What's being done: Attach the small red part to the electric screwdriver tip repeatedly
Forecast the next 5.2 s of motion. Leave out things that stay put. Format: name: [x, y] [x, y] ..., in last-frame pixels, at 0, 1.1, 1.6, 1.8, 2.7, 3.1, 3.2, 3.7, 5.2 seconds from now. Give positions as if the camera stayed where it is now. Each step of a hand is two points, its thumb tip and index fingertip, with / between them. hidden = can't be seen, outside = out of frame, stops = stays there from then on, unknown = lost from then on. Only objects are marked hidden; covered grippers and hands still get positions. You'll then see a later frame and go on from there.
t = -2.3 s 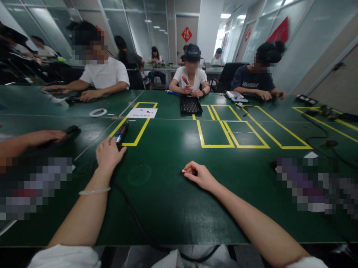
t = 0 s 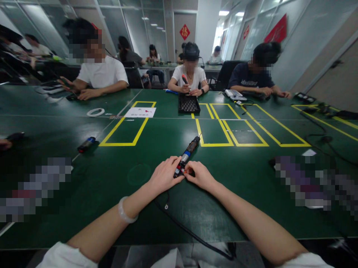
black corded electric screwdriver: [187, 155] [156, 141] [113, 138] [113, 137] [115, 139] [115, 139] [115, 139] [115, 139] [144, 141]
left hand: [183, 176]/[183, 159] [155, 153]/[150, 143] [120, 146]/[110, 141] [119, 144]/[113, 144] [181, 174]/[186, 161] [182, 174]/[184, 172] [182, 173]/[183, 171] [182, 173]/[183, 170] [148, 155]/[142, 146]

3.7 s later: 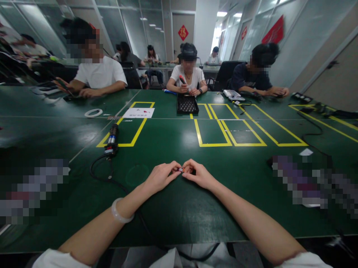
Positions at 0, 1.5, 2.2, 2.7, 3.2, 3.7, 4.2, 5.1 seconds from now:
black corded electric screwdriver: [112, 140] [141, 142] [180, 155] [181, 155] [181, 153] [152, 140] [116, 137] [114, 139]
small red part: [181, 170] [180, 170] [181, 169] [181, 170] [177, 167] hidden hidden [145, 147]
left hand: [180, 173]/[181, 171] [146, 156]/[140, 147] [178, 174]/[178, 159] [179, 175]/[179, 159] [178, 169]/[178, 155] [151, 152]/[147, 142] [121, 146]/[112, 140] [144, 147]/[144, 146]

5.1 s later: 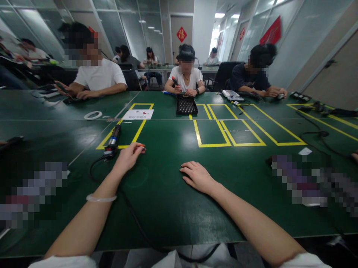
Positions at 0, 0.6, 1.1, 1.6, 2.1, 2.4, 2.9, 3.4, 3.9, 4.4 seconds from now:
black corded electric screwdriver: [113, 141] [113, 141] [113, 141] [113, 141] [113, 141] [114, 140] [116, 142] [154, 145] [180, 156] [181, 156]
small red part: [144, 149] [179, 175] [180, 174] stops
left hand: [143, 148]/[143, 148] [179, 174]/[185, 164] [179, 173]/[185, 164] [179, 173]/[180, 171] [153, 151]/[154, 148] [120, 149]/[111, 144] [122, 153]/[114, 147] [155, 161]/[151, 150] [178, 175]/[178, 160] [182, 174]/[179, 158]

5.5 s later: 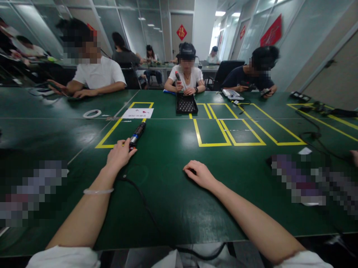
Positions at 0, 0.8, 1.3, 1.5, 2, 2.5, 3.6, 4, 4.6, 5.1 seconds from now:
black corded electric screwdriver: [134, 138] [119, 137] [117, 140] [117, 140] [117, 140] [117, 140] [118, 139] [119, 139] [161, 147] [180, 157]
small red part: hidden [125, 142] [178, 171] [180, 173] [180, 171] stops
left hand: [136, 149]/[130, 140] [131, 145]/[129, 144] [179, 173]/[184, 164] [179, 173]/[183, 163] [180, 173]/[183, 167] [181, 174]/[183, 169] [125, 149]/[114, 142] [124, 151]/[116, 145] [162, 163]/[158, 153] [178, 177]/[179, 162]
right hand: [186, 171]/[184, 173] [185, 171]/[184, 173] [182, 177]/[179, 173] [182, 178]/[180, 175] [183, 176]/[182, 172] stops

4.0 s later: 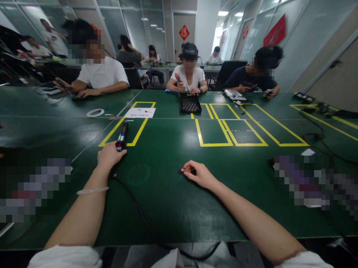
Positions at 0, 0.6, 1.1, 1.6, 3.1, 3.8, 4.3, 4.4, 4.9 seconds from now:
black corded electric screwdriver: [122, 137] [163, 145] [182, 156] [182, 155] [124, 137] stops
small red part: [182, 170] [181, 170] [183, 169] [181, 169] hidden [153, 148] [182, 172] stops
left hand: [127, 149]/[119, 143] [164, 162]/[160, 152] [180, 176]/[180, 161] [181, 174]/[181, 159] [126, 148]/[119, 140] [154, 151]/[155, 148] [182, 173]/[187, 162] [182, 173]/[187, 162] [184, 172]/[186, 167]

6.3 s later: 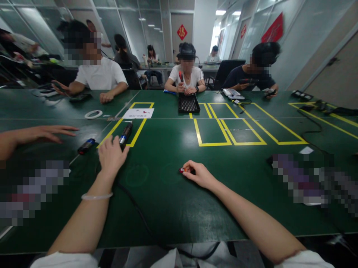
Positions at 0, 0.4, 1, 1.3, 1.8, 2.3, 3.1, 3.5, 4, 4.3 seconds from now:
black corded electric screwdriver: [123, 138] [123, 139] [138, 141] [164, 147] [181, 156] [181, 156] [161, 145] [128, 139] [121, 140] [122, 139]
small red part: [181, 170] [182, 170] [181, 169] [181, 168] [181, 170] [180, 170] hidden hidden hidden [137, 146]
left hand: [130, 146]/[121, 138] [125, 151]/[119, 145] [142, 155]/[136, 146] [165, 164]/[161, 152] [178, 175]/[179, 160] [181, 174]/[180, 159] [162, 158]/[158, 146] [132, 148]/[125, 141] [124, 148]/[119, 148] [141, 146]/[141, 145]

